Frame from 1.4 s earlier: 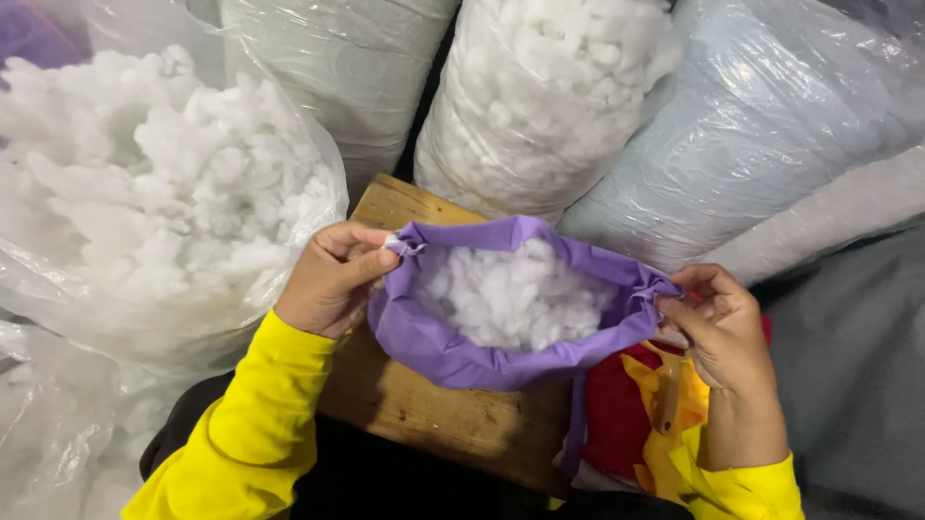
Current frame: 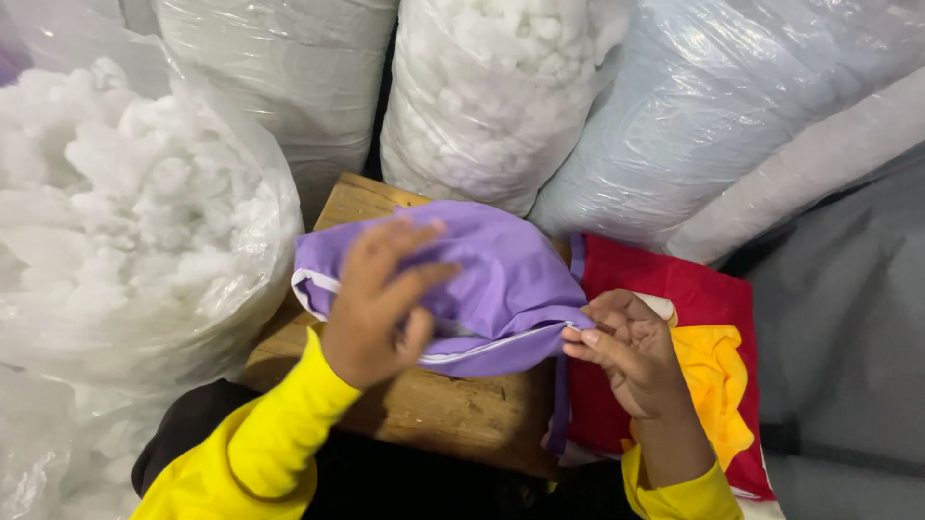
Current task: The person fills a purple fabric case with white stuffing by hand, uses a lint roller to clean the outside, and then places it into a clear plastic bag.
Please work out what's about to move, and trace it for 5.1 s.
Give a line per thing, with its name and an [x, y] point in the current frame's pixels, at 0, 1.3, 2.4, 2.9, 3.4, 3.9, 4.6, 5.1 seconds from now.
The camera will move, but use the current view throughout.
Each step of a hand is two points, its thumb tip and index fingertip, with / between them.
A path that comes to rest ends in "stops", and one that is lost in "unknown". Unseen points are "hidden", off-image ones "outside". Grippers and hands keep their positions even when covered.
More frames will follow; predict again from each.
purple stuffed fabric case: [455, 289] [503, 295] [498, 285] [499, 339] [510, 323] [477, 326] [492, 303] [465, 327]
left hand: [420, 298]/[458, 270] [451, 338]/[456, 335] [398, 263]/[387, 238] [480, 355]/[462, 289] [440, 249]/[405, 221] [463, 311]/[428, 269] [473, 323]/[443, 279] [375, 256]/[316, 205]
right hand: [588, 336]/[591, 307] [717, 301]/[723, 292] [582, 340]/[594, 302] [564, 348]/[583, 327] [649, 305]/[673, 286] [510, 343]/[534, 301] [547, 324]/[559, 314] [581, 296]/[640, 269]

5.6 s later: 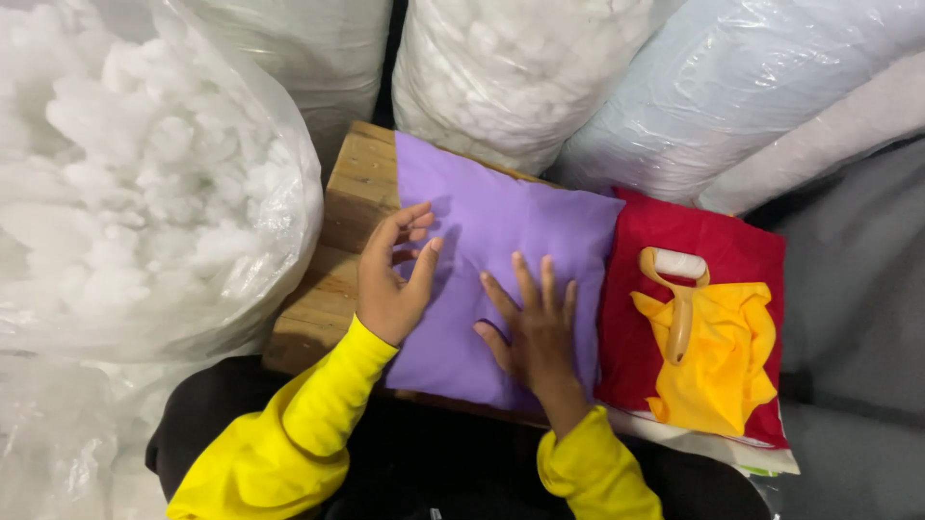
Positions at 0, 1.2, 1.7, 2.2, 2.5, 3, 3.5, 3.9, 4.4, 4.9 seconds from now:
purple stuffed fabric case: [494, 277] [491, 278] [487, 276] [494, 277] [497, 270] [534, 219] [479, 270] [457, 252] [462, 258] [481, 274]
left hand: [440, 240]/[430, 205] [474, 284]/[474, 246] [471, 306]/[471, 254] [457, 281]/[422, 231] [419, 239]/[376, 222] [437, 239]/[432, 208] [415, 251]/[426, 212] [454, 288]/[446, 240] [429, 268]/[416, 217] [468, 300]/[458, 241]
right hand: [477, 324]/[485, 275] [454, 269]/[460, 223] [501, 247]/[518, 214] [470, 335]/[485, 291] [545, 282]/[559, 261] [599, 289]/[623, 260] [623, 330]/[619, 306] [461, 272]/[467, 235] [426, 307]/[427, 270] [502, 296]/[530, 253]

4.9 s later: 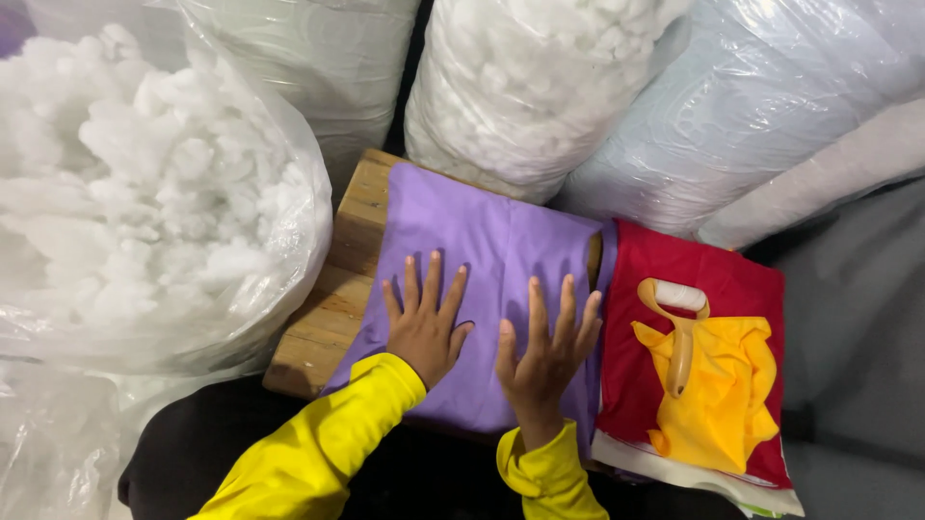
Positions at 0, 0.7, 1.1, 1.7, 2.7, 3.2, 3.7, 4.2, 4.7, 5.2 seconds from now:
purple stuffed fabric case: [484, 300] [479, 297] [480, 298] [480, 303] [488, 305] [485, 328] [482, 332] [525, 288] [483, 334] [492, 326]
left hand: [471, 326]/[463, 267] [430, 311]/[429, 259] [443, 317]/[433, 258] [405, 284]/[386, 241] [419, 274]/[365, 260] [428, 254]/[398, 251] [477, 306]/[428, 252] [413, 286]/[421, 225] [493, 373]/[489, 296] [437, 287]/[391, 243]
right hand: [505, 323]/[533, 282] [444, 248]/[448, 218] [522, 247]/[523, 224] [407, 356]/[411, 314] [568, 326]/[598, 317] [598, 321]/[612, 315] [548, 331]/[553, 319] [615, 352]/[686, 326] [589, 368]/[595, 326] [672, 339]/[692, 320]

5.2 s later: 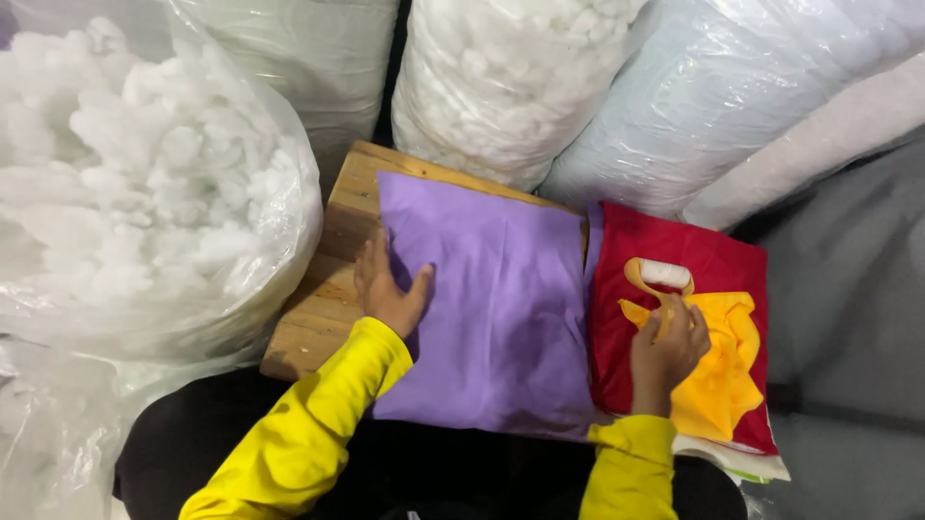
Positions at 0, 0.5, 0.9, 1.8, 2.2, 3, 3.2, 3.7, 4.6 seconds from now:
purple stuffed fabric case: [484, 306] [487, 278] [472, 282] [483, 290] [475, 286] [476, 284] [476, 283] [469, 284] [477, 281]
lint roller with orange handle: [665, 296] [627, 267] [437, 208] [479, 402] [521, 300] [516, 351] [547, 391] [547, 238] [572, 376]
left hand: [429, 271]/[382, 231] [409, 229]/[399, 227] [429, 314]/[405, 262] [405, 263]/[388, 258] [467, 365]/[447, 294] [473, 389]/[441, 292] [483, 392]/[458, 293] [486, 385]/[492, 326] [484, 398]/[492, 322]
right hand: [658, 311]/[677, 290] [623, 308]/[649, 276] [438, 238]/[440, 207] [503, 456]/[489, 407] [531, 347]/[537, 317] [525, 403]/[533, 366] [581, 438]/[581, 401] [549, 267]/[556, 240] [586, 430]/[590, 389]

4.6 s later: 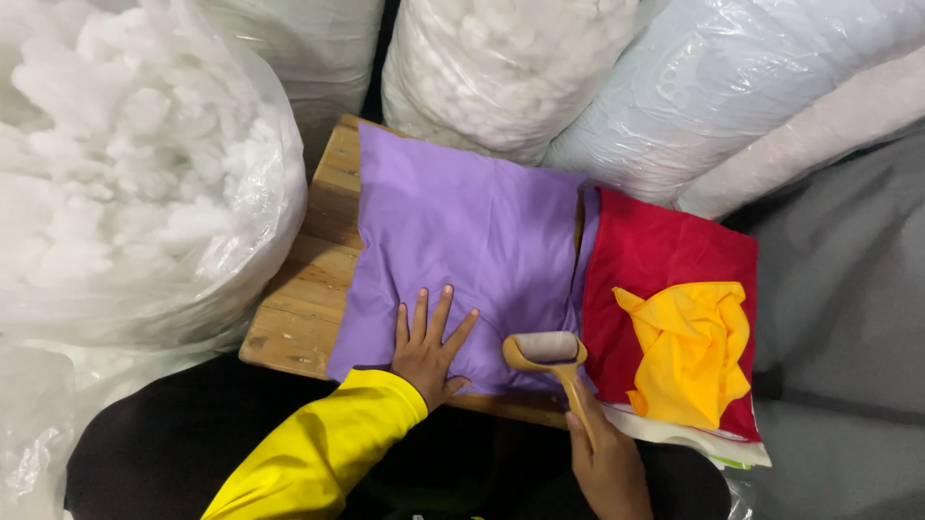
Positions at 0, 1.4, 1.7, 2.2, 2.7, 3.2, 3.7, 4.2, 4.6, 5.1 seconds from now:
lint roller with orange handle: [556, 367] [565, 367] [546, 357] [480, 186] [498, 303] [530, 392] [432, 189] [460, 279] [531, 387] [420, 279]
left hand: [466, 387]/[477, 310] [459, 384]/[469, 302] [466, 375]/[434, 285] [453, 378]/[432, 285] [463, 381]/[435, 288] [434, 364]/[384, 265] [426, 360]/[380, 266] [435, 355]/[380, 266] [427, 365]/[370, 265] [417, 369]/[355, 274]
right hand: [569, 421]/[575, 380] [579, 418]/[585, 381] [568, 415]/[572, 373] [477, 218]/[486, 189] [493, 354]/[508, 315] [546, 451]/[548, 406] [432, 228]/[438, 196] [459, 331]/[466, 288] [563, 433]/[552, 394] [438, 324]/[430, 284]

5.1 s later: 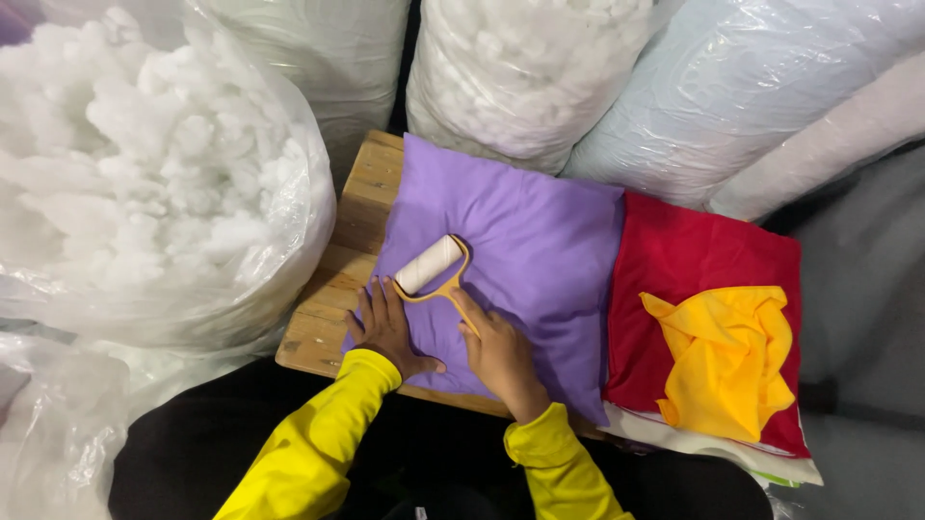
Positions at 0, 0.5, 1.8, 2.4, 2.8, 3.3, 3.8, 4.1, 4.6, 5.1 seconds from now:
purple stuffed fabric case: [494, 282] [496, 276] [488, 283] [499, 285] [558, 374] [491, 274] stops
lint roller with orange handle: [445, 285] [613, 417] [585, 385] [638, 340] [902, 333] [618, 261] [460, 230] [444, 199] [507, 355] [528, 282]
left hand: [444, 373]/[384, 281] [452, 376]/[403, 277] [473, 390]/[451, 288] [403, 335]/[425, 260] [375, 314]/[361, 280] [453, 329]/[421, 255] [459, 341]/[416, 267] [456, 336]/[413, 267] [462, 354]/[417, 273] [499, 348]/[469, 276]
right hand: [462, 328]/[454, 289] [648, 466]/[634, 417] [596, 441]/[602, 393] [624, 388]/[657, 342] [791, 376]/[845, 313] [604, 299]/[635, 270] [467, 260]/[462, 233] [445, 228]/[443, 198] [515, 392]/[511, 358] [527, 313]/[533, 284]

